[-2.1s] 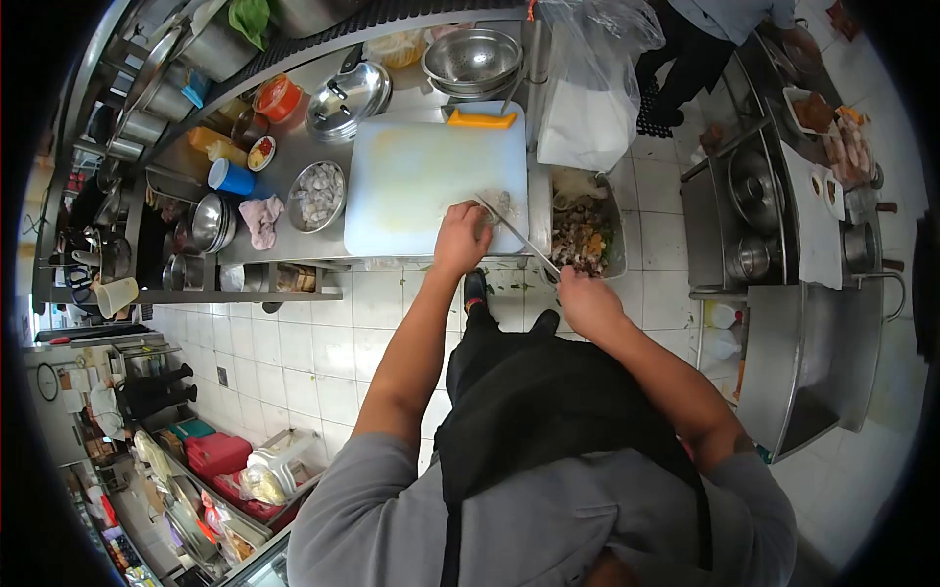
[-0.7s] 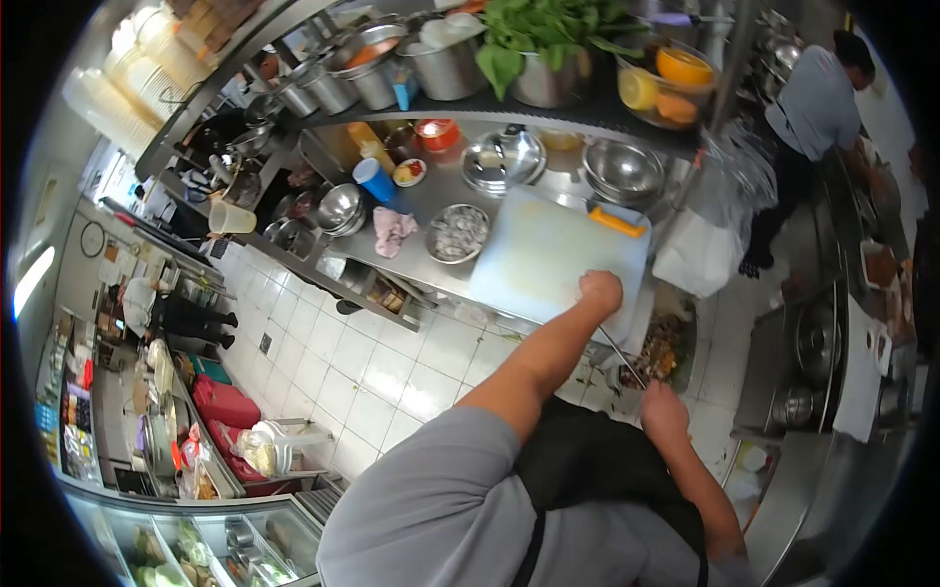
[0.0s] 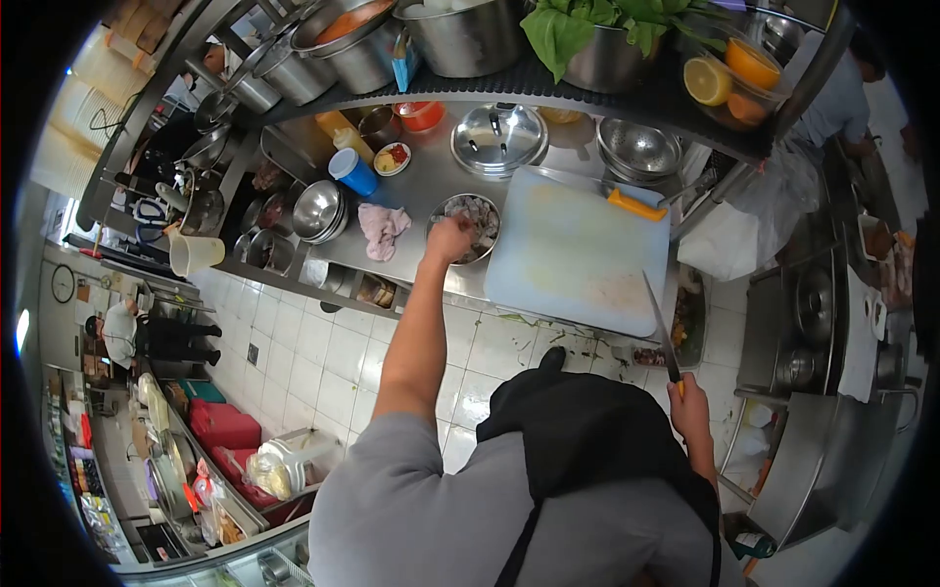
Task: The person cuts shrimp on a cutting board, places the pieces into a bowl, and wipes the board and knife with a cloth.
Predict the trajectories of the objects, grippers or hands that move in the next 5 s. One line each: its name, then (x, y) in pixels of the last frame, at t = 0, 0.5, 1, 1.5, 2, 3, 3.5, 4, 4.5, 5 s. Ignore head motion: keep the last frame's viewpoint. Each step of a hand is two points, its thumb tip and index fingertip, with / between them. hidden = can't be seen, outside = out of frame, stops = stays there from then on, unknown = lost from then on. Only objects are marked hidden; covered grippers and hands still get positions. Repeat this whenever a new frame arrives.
chef's knife with yellow handle: (665, 342) (641, 328) (640, 325) (631, 326) (639, 332) (632, 336) stops
left hand: (471, 233)/(469, 224) (484, 246)/(483, 218) (462, 217)/(456, 217) (478, 246)/(472, 228) (455, 217)/(461, 195) (475, 242)/(456, 227) (455, 223)/(451, 209) (460, 248)/(468, 232) (460, 244)/(466, 221) (471, 241)/(473, 215)
right hand: (672, 385)/(680, 383) (645, 370)/(655, 366) (644, 367)/(654, 364) (636, 367)/(647, 362) (642, 372)/(652, 368) (635, 374)/(645, 371) stops

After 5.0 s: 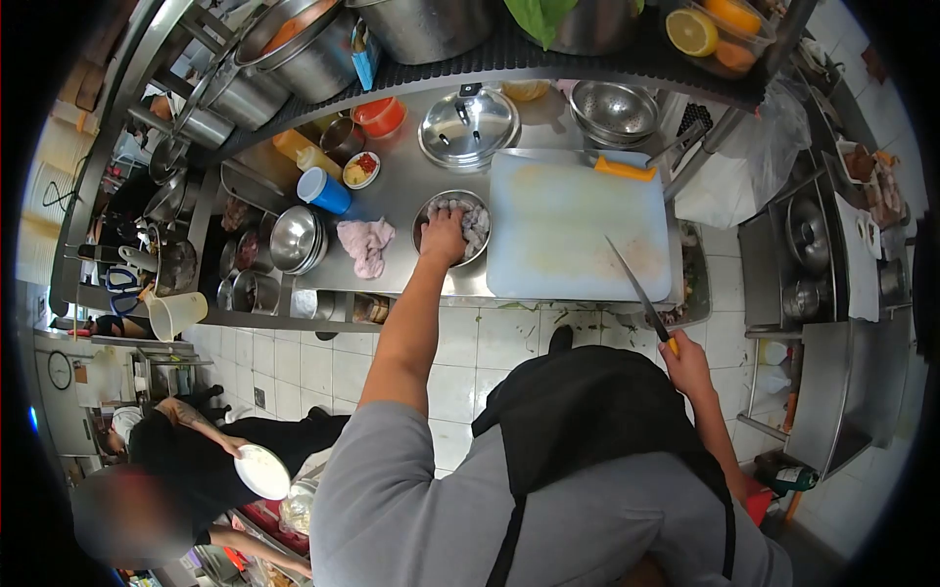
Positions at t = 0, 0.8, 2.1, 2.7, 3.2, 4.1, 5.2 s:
left hand: (462, 238)/(459, 211) (459, 237)/(460, 209) (442, 213)/(433, 210) (459, 234)/(457, 216) (459, 229)/(456, 216) (464, 229)/(458, 215) (446, 214)/(446, 205)

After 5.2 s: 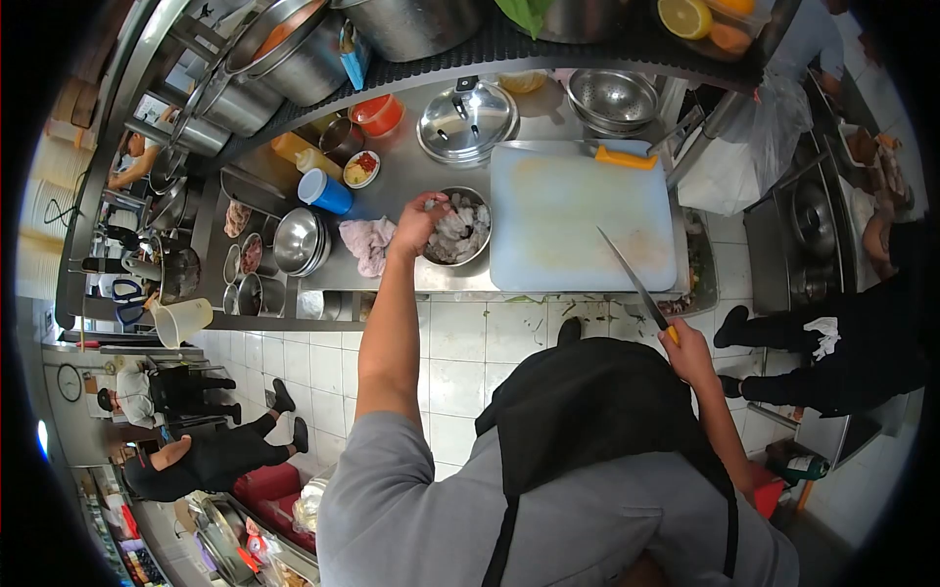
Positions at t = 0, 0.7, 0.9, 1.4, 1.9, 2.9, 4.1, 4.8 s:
chef's knife with yellow handle: (646, 295) (644, 294) (648, 294) (644, 294) (641, 292) (650, 293) (672, 295) (693, 289)
left hand: (447, 210)/(446, 200) (456, 253)/(466, 209) (452, 246)/(463, 211) (454, 240)/(462, 211) (452, 233)/(457, 208) (446, 218)/(451, 199) (479, 257)/(475, 245) (386, 241)/(377, 234)
right hand: (662, 334)/(669, 325) (664, 335)/(671, 328) (665, 334)/(673, 327) (663, 332)/(670, 324) (660, 328)/(667, 318) (665, 332)/(673, 324) (685, 334)/(686, 332) (715, 322)/(716, 323)

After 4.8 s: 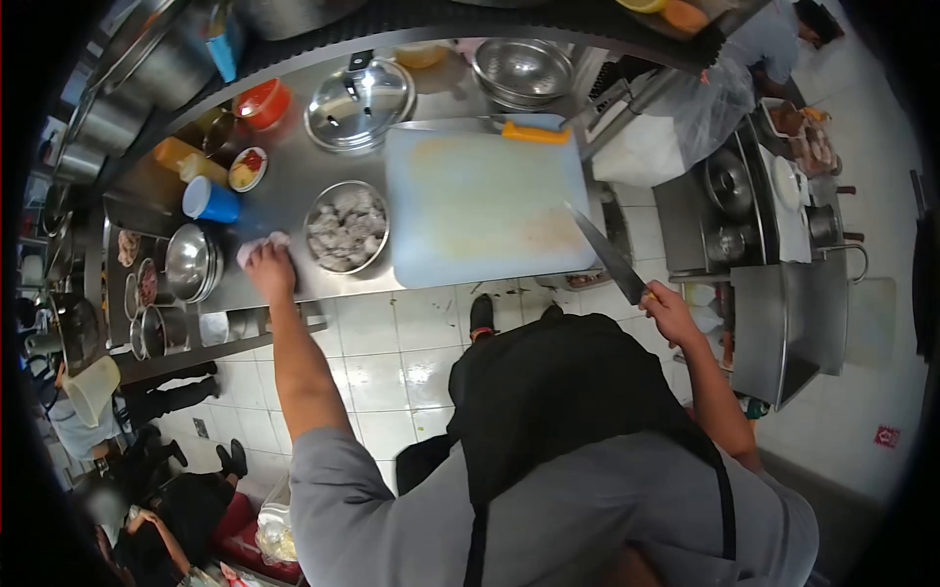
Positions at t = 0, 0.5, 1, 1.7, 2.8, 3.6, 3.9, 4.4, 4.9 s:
chef's knife with yellow handle: (617, 267) (592, 199) (591, 202) (623, 246) (723, 268) (727, 262) (746, 267) (739, 282) (729, 282)
pink cloth: (261, 248) (387, 362) (541, 456) (563, 462) (517, 229) (664, 208) (719, 250) (691, 258) (495, 227)
left hand: (279, 248)/(270, 241) (360, 355)/(366, 351) (525, 457)/(525, 453) (550, 470)/(548, 461) (535, 238)/(524, 228) (666, 215)/(663, 206) (714, 251)/(714, 242) (697, 222)/(698, 228) (512, 230)/(485, 225)
right hand: (644, 299)/(644, 299) (616, 209)/(626, 213) (616, 211)/(624, 209) (648, 245)/(652, 237) (735, 282)/(740, 292) (743, 292)/(739, 280) (753, 279)/(745, 265) (750, 314)/(750, 294) (745, 312)/(743, 291)

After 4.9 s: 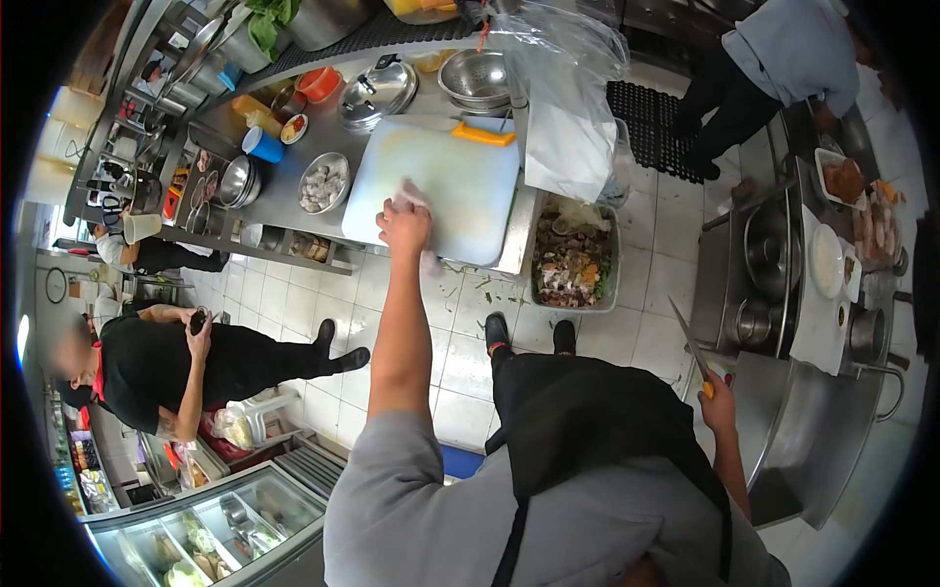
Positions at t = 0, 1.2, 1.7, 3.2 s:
chef's knife with yellow handle: (695, 352) (694, 339) (702, 342) (635, 331)
pink cloth: (411, 205) (439, 208) (524, 215) (528, 242)
left hand: (420, 210)/(406, 203) (440, 216)/(430, 207) (524, 227)/(518, 215) (520, 257)/(518, 247)
right hand: (702, 396)/(711, 371) (703, 385)/(711, 360) (702, 387)/(712, 364) (626, 382)/(642, 359)

